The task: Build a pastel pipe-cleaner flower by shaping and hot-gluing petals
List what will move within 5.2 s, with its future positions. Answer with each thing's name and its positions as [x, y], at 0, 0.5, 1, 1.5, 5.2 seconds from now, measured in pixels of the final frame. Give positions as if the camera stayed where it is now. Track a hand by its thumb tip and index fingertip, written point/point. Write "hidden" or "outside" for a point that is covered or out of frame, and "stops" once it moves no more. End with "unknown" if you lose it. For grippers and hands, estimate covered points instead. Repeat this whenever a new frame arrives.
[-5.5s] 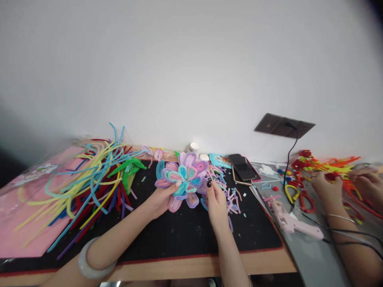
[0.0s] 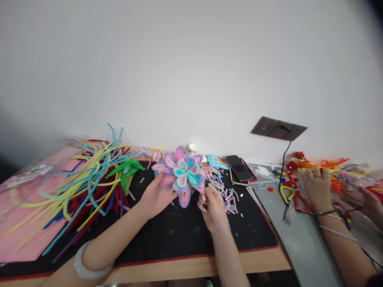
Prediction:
pastel pipe-cleaner flower: [184, 174] [191, 179] [191, 191] [191, 195] [191, 225]
left hand: [165, 168]/[179, 171] [167, 174]/[181, 176] [177, 179]/[186, 184] [180, 182]/[186, 187] unknown
right hand: [205, 185]/[206, 193] [213, 181]/[215, 195] [219, 181]/[220, 183] [214, 182]/[220, 194] [202, 190]/[214, 196]

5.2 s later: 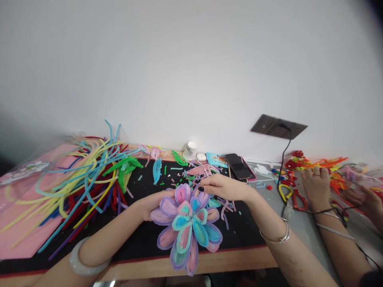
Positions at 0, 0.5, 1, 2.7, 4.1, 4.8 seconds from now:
pastel pipe-cleaner flower: [189, 222] [188, 227] [188, 213] [185, 228] [182, 196] [184, 202]
right hand: [201, 187]/[213, 194] [198, 185]/[208, 189] [192, 173]/[203, 179] unknown

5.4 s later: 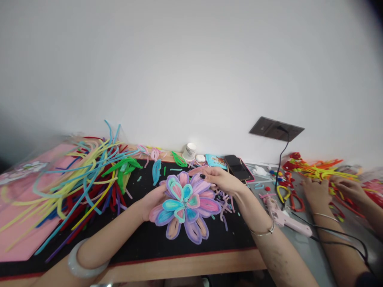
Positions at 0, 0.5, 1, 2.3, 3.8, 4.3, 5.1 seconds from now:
pastel pipe-cleaner flower: [184, 205] [183, 203] [184, 204] [183, 205] [185, 190] stops
right hand: [201, 176]/[193, 178] [209, 176]/[214, 182] [207, 172]/[208, 183] unknown

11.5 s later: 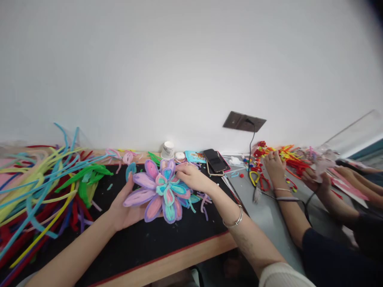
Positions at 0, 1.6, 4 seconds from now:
pastel pipe-cleaner flower: [163, 189] [158, 204] [155, 220]
left hand: [134, 175]/[157, 183] [151, 184]/[158, 192] unknown
right hand: [178, 174]/[183, 179] [162, 184]/[162, 183] [148, 203]/[153, 205]

